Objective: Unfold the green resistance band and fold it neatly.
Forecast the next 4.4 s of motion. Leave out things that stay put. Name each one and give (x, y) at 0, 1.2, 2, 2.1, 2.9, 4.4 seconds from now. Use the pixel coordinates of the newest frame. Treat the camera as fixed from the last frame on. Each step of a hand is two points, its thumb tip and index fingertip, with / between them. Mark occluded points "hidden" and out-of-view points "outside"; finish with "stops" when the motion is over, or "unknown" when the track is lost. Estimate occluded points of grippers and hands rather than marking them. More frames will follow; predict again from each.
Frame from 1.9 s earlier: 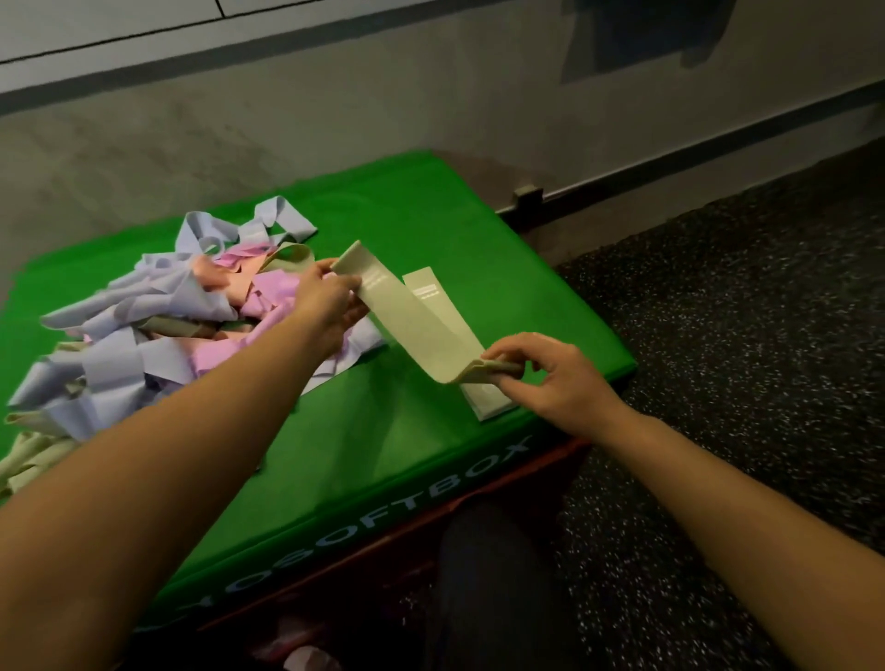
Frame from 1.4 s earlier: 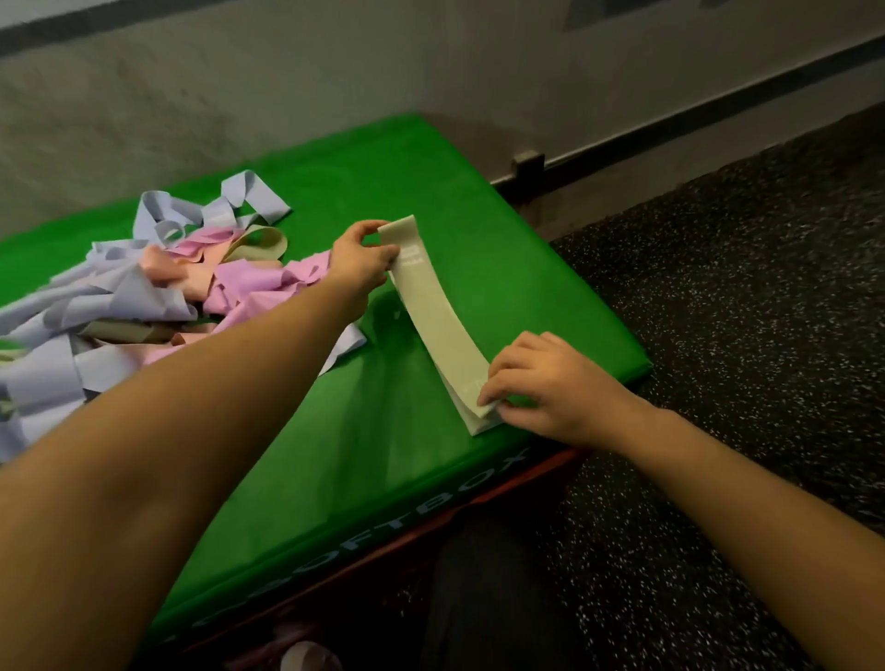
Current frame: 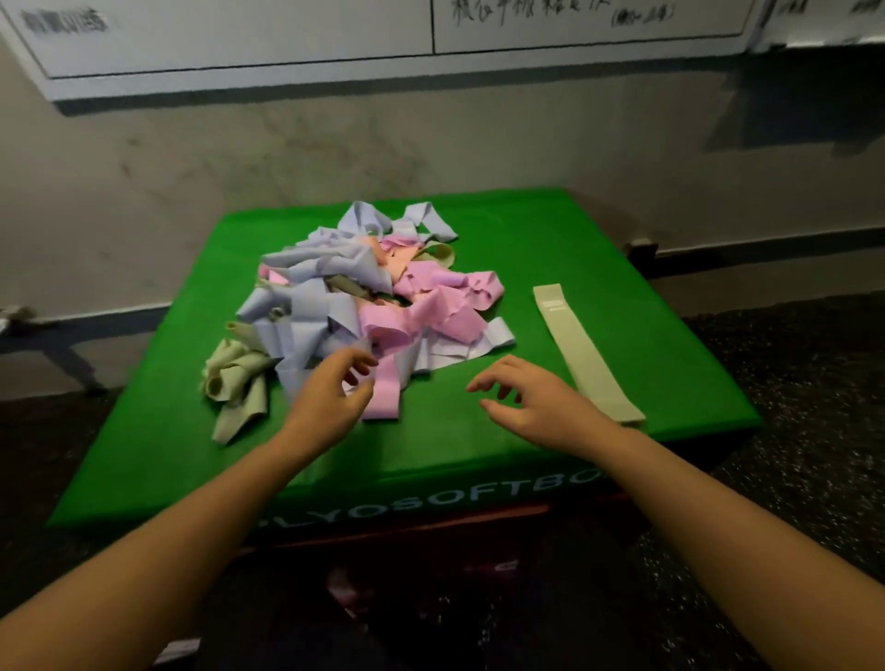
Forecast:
green resistance band: (231, 371) (227, 394) (333, 379) (353, 382) (451, 394) (461, 417)
left hand: (371, 382)/(376, 369) (233, 430)/(191, 398) (319, 402)/(312, 373) (333, 405)/(325, 385) (412, 392)/(425, 387) (460, 432)/(449, 385)
right hand: (482, 404)/(468, 391) (230, 392)/(237, 389) (320, 357)/(321, 335) (335, 352)/(337, 327) (494, 358)/(499, 347) (483, 361)/(494, 362)

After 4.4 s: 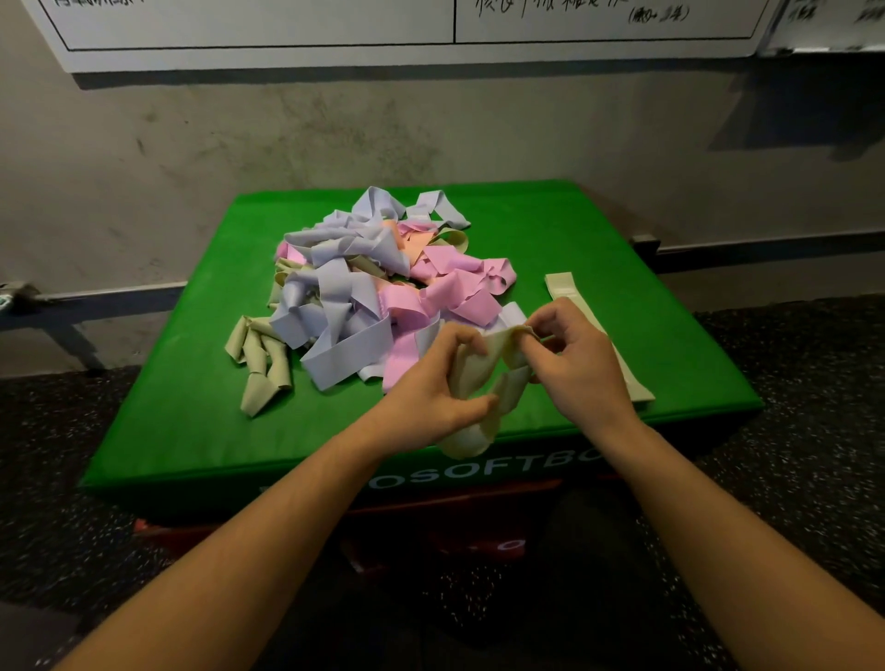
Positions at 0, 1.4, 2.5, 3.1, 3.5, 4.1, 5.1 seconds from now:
green resistance band: (491, 387) (487, 362) (444, 366) (442, 362) (441, 367) (433, 354) (429, 358)
left hand: (493, 399)/(485, 354) (491, 381)/(498, 359) (407, 337)/(415, 326) (407, 332)/(413, 324) (394, 338)/(401, 339) (391, 331)/(398, 325) (389, 339)/(395, 326)
right hand: (515, 334)/(526, 334) (488, 301)/(484, 271) (477, 394)/(477, 374) (488, 369)/(476, 376) (471, 384)/(461, 365) (489, 378)/(478, 373) (499, 375)/(520, 374)

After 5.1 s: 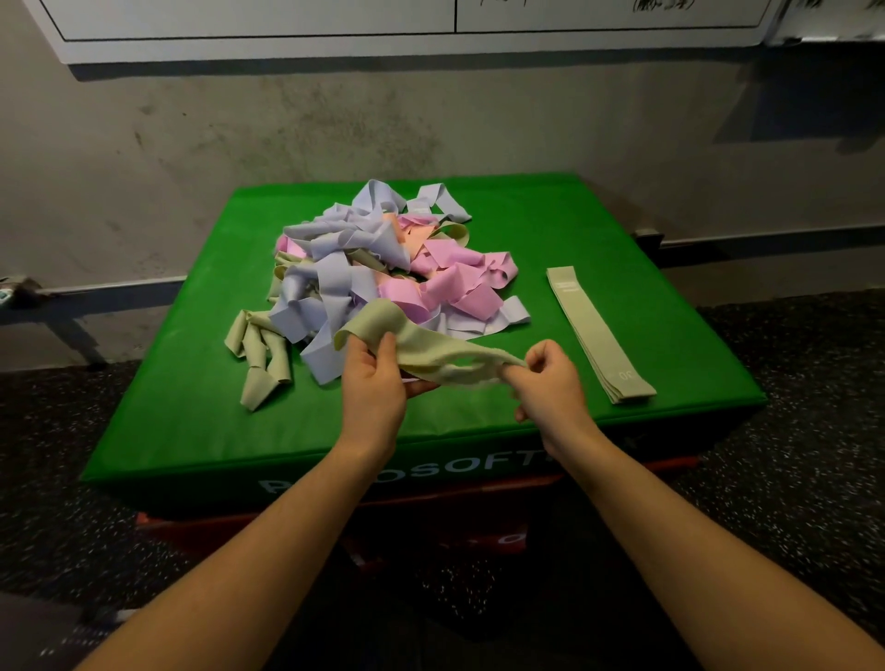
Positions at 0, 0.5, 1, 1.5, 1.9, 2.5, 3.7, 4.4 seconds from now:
green resistance band: (429, 353) (437, 355) (450, 360) (435, 348) (437, 330) (512, 311) (594, 335) (591, 330)
left hand: (388, 334)/(394, 320) (387, 329)/(393, 321) (400, 331)/(407, 327) (377, 320)/(381, 312) (402, 310)/(379, 279) (476, 284)/(452, 248) (555, 282)/(547, 257) (450, 331)/(456, 317)
right hand: (500, 369)/(521, 369) (496, 373)/(504, 355) (521, 354)/(545, 375) (511, 380)/(510, 377) (527, 376)/(515, 344) (591, 368)/(577, 353) (644, 392)/(634, 378) (543, 362)/(532, 349)

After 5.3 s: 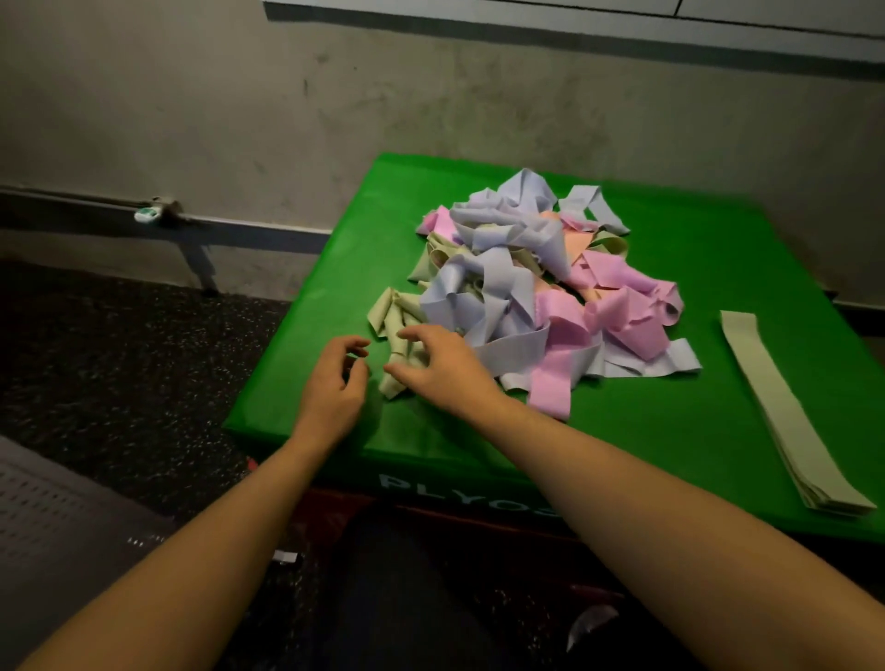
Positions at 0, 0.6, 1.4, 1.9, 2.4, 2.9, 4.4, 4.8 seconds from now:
green resistance band: (398, 339) (423, 353) (614, 427) (670, 452) (660, 443) (643, 436) (687, 430) (683, 447)
left hand: (363, 363)/(367, 346) (398, 378)/(392, 341) (583, 403)/(576, 383) (630, 403)/(639, 390) (642, 425)/(654, 408) (610, 397)/(619, 379) (711, 412)/(710, 410) (702, 406)/(705, 416)
right hand: (386, 367)/(401, 333) (448, 361)/(454, 348) (688, 483)/(682, 454) (766, 522)/(754, 492) (756, 436)/(741, 430) (733, 475)/(753, 465) (728, 445)/(741, 392) (757, 447)/(739, 402)

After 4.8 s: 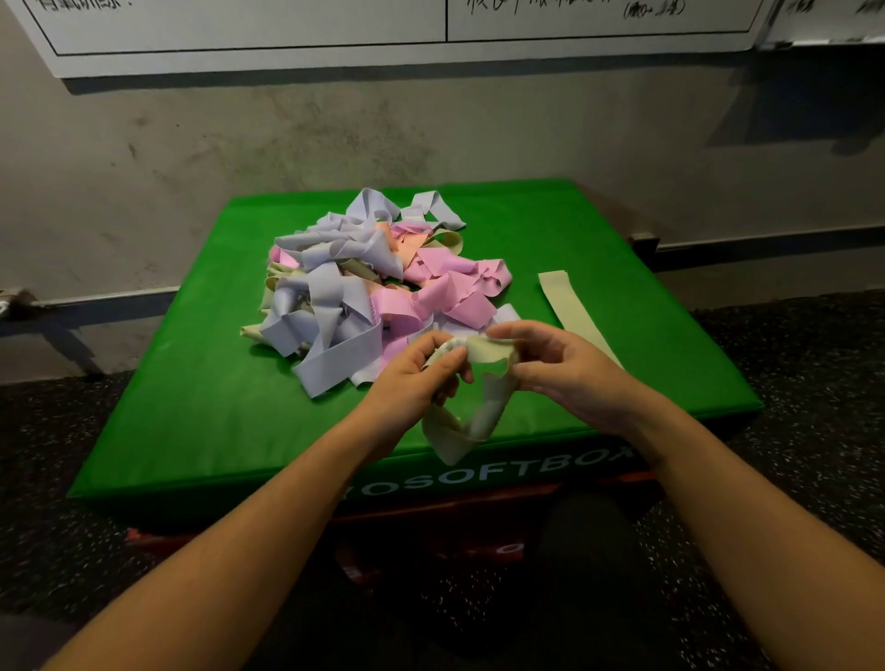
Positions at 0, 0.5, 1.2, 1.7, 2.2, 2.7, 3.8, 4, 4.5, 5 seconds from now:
green resistance band: (473, 390) (476, 391) (486, 391) (460, 382) (462, 382) (449, 371) (428, 367) (438, 366) (437, 382) (435, 373)
left hand: (462, 352)/(469, 360) (460, 361)/(487, 350) (477, 376)/(472, 374) (432, 345)/(432, 342) (423, 343)/(426, 345) (422, 341)/(425, 339) (371, 328)/(372, 331) (373, 333)/(373, 332) (390, 342)/(392, 339) (371, 338)/(373, 333)
right hand: (504, 372)/(484, 341) (502, 329)/(489, 326) (488, 329)/(481, 324) (475, 418)/(472, 404) (479, 387)/(465, 399) (476, 395)/(474, 380) (505, 397)/(502, 397) (533, 373)/(524, 376) (475, 409)/(489, 377) (510, 386)/(500, 376)

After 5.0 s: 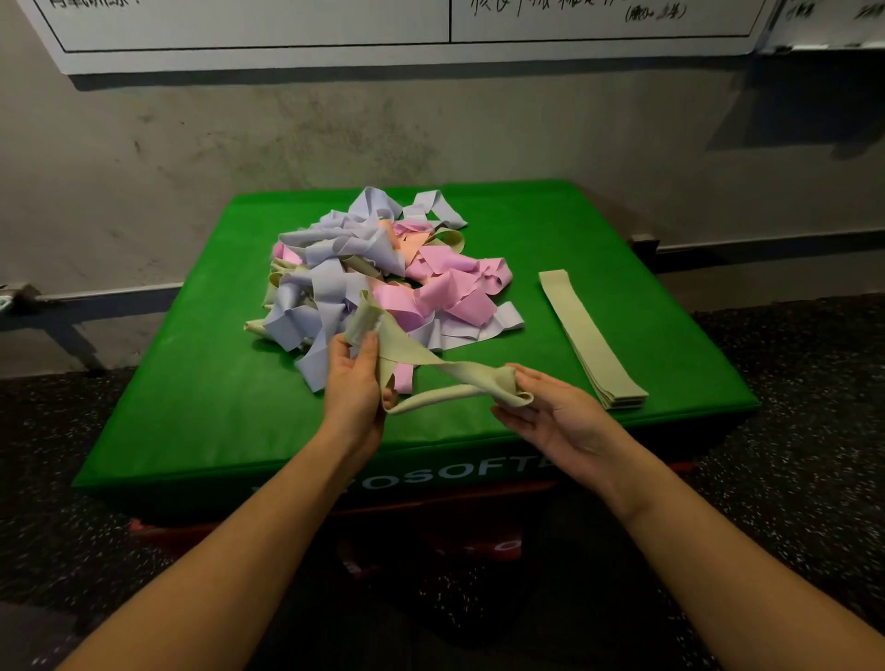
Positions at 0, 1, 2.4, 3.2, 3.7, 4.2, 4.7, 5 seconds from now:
green resistance band: (436, 367) (458, 380) (447, 369) (448, 381) (395, 374) (436, 364) stops
left hand: (373, 332)/(376, 328) (397, 338)/(400, 336) (386, 333)/(390, 331) (379, 338)/(383, 339) (372, 332)/(375, 331) (419, 324)/(421, 309) (432, 325)/(436, 302) (424, 312)/(428, 315)
right hand: (510, 381)/(500, 371) (520, 352)/(509, 384) (528, 380)/(538, 398) (528, 401)/(512, 377) (507, 417)/(515, 397) (449, 361)/(446, 340) (451, 355)/(453, 344) (445, 351)/(441, 341)

